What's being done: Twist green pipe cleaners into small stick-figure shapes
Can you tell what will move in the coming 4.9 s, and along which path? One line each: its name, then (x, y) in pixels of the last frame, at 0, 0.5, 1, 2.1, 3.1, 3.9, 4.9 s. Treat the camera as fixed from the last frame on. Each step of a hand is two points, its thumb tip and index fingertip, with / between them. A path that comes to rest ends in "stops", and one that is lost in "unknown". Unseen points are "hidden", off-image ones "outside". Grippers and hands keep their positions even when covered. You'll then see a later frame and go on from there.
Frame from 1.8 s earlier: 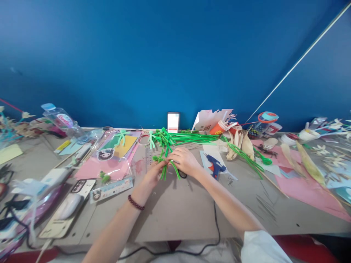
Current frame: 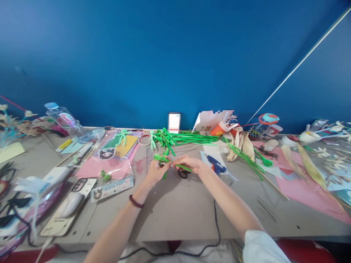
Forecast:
left hand: (173, 163)/(172, 162) (165, 157)/(164, 159) (168, 159)/(167, 161) (167, 158)/(166, 161) (171, 161)/(170, 161) (168, 159)/(167, 161) (168, 158)/(166, 161)
right hand: (172, 163)/(172, 166) (180, 151)/(173, 145) (172, 161)/(168, 151) (171, 158)/(171, 151) (172, 160)/(173, 163) (172, 159)/(169, 159) (172, 158)/(172, 153)

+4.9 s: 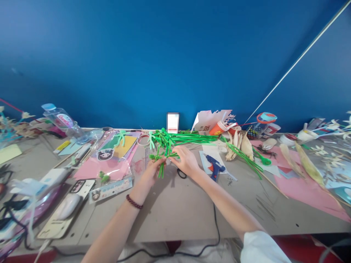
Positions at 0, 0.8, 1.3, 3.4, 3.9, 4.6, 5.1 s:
right hand: (170, 158)/(171, 153) (171, 160)/(173, 162) (175, 157)/(168, 149) (172, 159)/(172, 160) (176, 157)/(168, 149) (171, 155)/(173, 157) (172, 153)/(175, 149)

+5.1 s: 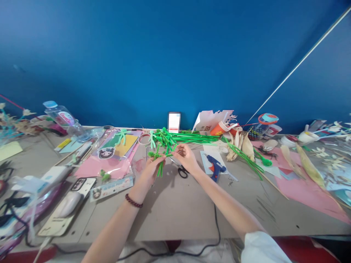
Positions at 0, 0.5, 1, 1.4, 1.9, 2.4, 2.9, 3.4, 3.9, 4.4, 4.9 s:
right hand: (173, 153)/(176, 148) (175, 157)/(171, 153) (173, 158)/(176, 161) (177, 158)/(168, 149) (172, 156)/(171, 157) (172, 154)/(175, 155) (175, 157)/(169, 151) (173, 155)/(170, 156) (175, 158)/(170, 156) (173, 157)/(170, 155) (173, 155)/(177, 158)

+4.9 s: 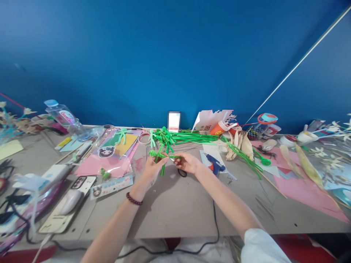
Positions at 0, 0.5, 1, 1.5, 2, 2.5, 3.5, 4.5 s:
right hand: (173, 154)/(177, 157) (173, 155)/(171, 151) (174, 153)/(171, 153) (173, 157)/(170, 155) (173, 158)/(169, 155) (173, 155)/(173, 158) (177, 154)/(172, 149) (175, 154)/(168, 149)

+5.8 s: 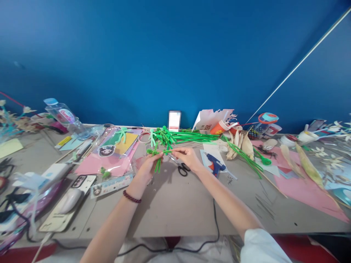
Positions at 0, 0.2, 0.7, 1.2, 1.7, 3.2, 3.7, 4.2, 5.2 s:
green pipe cleaner stick figure: (159, 153) (160, 154) (159, 154) (162, 155) (160, 153) (162, 155) (159, 154) (160, 148) (167, 154)
left hand: (164, 154)/(163, 154) (165, 155)/(163, 156) (162, 154)/(161, 154) (165, 157)/(164, 157) (165, 155)/(163, 153) (168, 156)/(168, 155) (164, 154)/(162, 154) (160, 151)/(159, 147) (166, 155)/(164, 151)
right hand: (173, 153)/(171, 152) (174, 155)/(173, 155) (176, 151)/(174, 147) (176, 154)/(172, 153) (174, 156)/(174, 156) (171, 156)/(171, 159) (177, 148)/(174, 148) (174, 153)/(173, 153) (172, 163)/(169, 159)

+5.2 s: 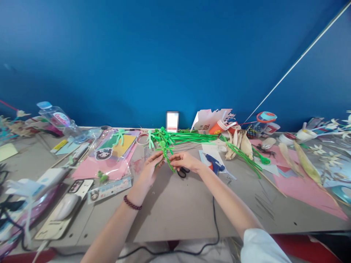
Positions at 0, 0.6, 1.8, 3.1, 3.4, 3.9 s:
left hand: (164, 157)/(162, 153) (165, 159)/(166, 159) (166, 159)/(164, 157) (162, 155)/(161, 154) (161, 154)/(164, 155) (169, 160)/(168, 161)
right hand: (170, 165)/(168, 161) (173, 164)/(172, 163) (170, 164)/(168, 160) (171, 155)/(172, 156) (169, 159)/(170, 161) (171, 160)/(168, 159)

